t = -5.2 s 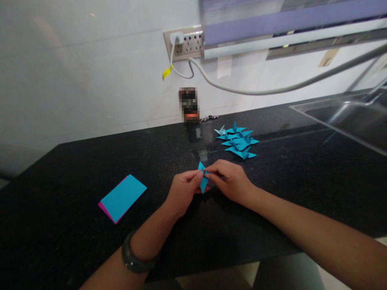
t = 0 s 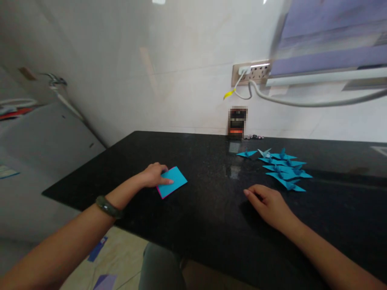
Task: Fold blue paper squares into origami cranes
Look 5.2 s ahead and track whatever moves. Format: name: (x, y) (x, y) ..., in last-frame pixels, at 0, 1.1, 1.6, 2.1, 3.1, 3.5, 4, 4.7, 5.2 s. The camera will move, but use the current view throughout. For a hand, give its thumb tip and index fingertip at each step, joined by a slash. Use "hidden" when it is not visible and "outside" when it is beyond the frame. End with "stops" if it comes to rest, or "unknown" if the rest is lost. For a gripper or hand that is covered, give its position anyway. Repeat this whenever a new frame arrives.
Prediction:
blue paper square: (172, 181) (204, 167) (254, 172) (236, 184) (243, 180) stops
left hand: (173, 181)/(169, 173) (201, 172)/(203, 173) (240, 169)/(235, 174) (229, 181)/(230, 179) (241, 180)/(236, 180) stops
right hand: (246, 192)/(249, 201) (248, 185)/(248, 195) (259, 178)/(257, 176) (245, 196)/(241, 195) (249, 182)/(251, 182) (249, 182)/(250, 184) (249, 181)/(249, 183) (250, 180)/(250, 184) (252, 178)/(251, 184)

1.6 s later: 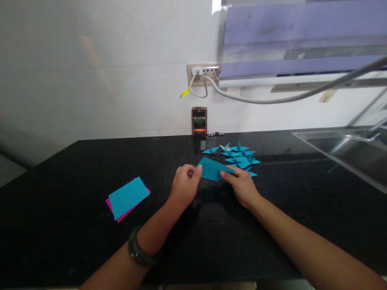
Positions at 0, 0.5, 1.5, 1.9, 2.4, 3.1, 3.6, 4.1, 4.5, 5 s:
blue paper square: (213, 169) (200, 183) (205, 178) stops
left hand: (202, 168)/(199, 174) (194, 182)/(195, 180) (204, 179)/(200, 180) stops
right hand: (219, 174)/(218, 172) (210, 194)/(207, 193) (211, 180)/(214, 179) (211, 180)/(213, 181) (211, 179)/(213, 181) (212, 177)/(213, 181) (213, 176)/(214, 181) (213, 175)/(214, 182) stops

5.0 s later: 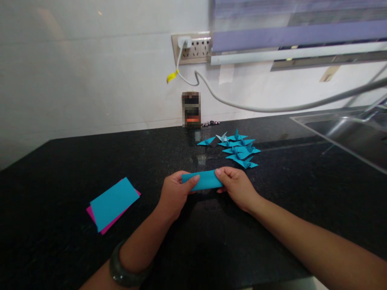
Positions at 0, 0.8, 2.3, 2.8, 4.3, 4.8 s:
blue paper square: (204, 180) (203, 183) (204, 181) (203, 186) (203, 180) (211, 177)
left hand: (200, 176)/(195, 180) (199, 179)/(196, 175) (202, 180)/(201, 182) (208, 186)/(206, 178) (192, 177)/(194, 181) (192, 172)/(194, 178)
right hand: (213, 170)/(216, 181) (210, 177)/(213, 184) (210, 179)/(215, 182) (215, 182)/(213, 185) (219, 171)/(218, 171) (218, 169)/(220, 173)

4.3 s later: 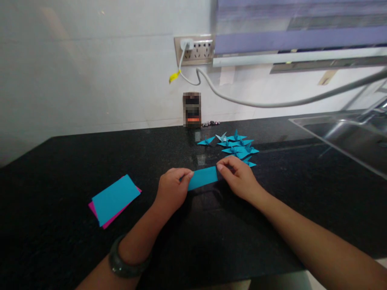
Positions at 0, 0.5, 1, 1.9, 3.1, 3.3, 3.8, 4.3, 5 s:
blue paper square: (203, 177) (211, 174) (204, 181) (198, 187) (203, 180) (203, 180) (204, 181) (207, 185) (204, 188)
left hand: (192, 173)/(194, 178) (192, 169)/(194, 174) (193, 176)/(186, 166) (196, 172)/(200, 169) (210, 179)/(212, 174) (209, 179)/(212, 175) (210, 178)/(214, 176) (209, 182)/(213, 181) (203, 181)/(205, 186)
right hand: (218, 168)/(217, 169) (217, 166)/(219, 170) (213, 175)/(215, 176) (212, 190)/(206, 190) (209, 177)/(215, 180) (210, 177)/(214, 180) (210, 177)/(215, 178) (212, 177)/(213, 180) (210, 183)/(213, 184)

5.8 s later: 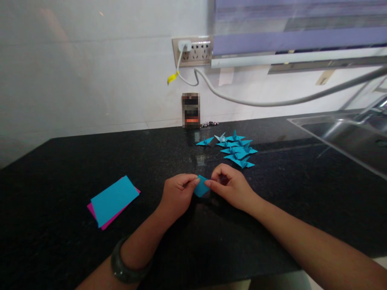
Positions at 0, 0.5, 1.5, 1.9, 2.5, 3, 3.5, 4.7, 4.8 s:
right hand: (206, 183)/(212, 183) (210, 182)/(210, 188) (211, 184)/(211, 188) (210, 179)/(209, 183) (214, 180)/(212, 185) (215, 180)/(212, 183) (212, 179)/(209, 185) stops

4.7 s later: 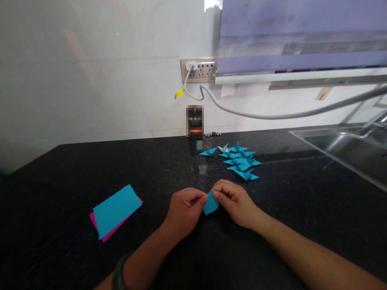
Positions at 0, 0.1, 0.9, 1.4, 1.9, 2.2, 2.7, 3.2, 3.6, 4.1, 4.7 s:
blue paper square: (210, 204) (210, 204) (208, 199) (207, 198) (210, 193) (213, 201) (215, 201) (215, 200) (213, 201) (208, 207) (212, 209)
left hand: (207, 196)/(209, 204) (207, 196)/(210, 204) (203, 191)/(205, 197) (204, 191)/(205, 195) (206, 189)/(207, 195) (208, 190)/(209, 196) (210, 193)/(211, 193) (210, 194)/(213, 191) (209, 196)/(210, 190) (204, 202)/(206, 200) (205, 215)/(204, 220)
right hand: (213, 193)/(213, 200) (214, 192)/(214, 201) (213, 193)/(215, 201) (212, 192)/(211, 198) (213, 189)/(215, 194) (213, 191)/(216, 198) (213, 190)/(215, 197) (213, 188)/(216, 196) (212, 190)/(215, 198) (212, 200)/(210, 198) (218, 200)/(220, 203)

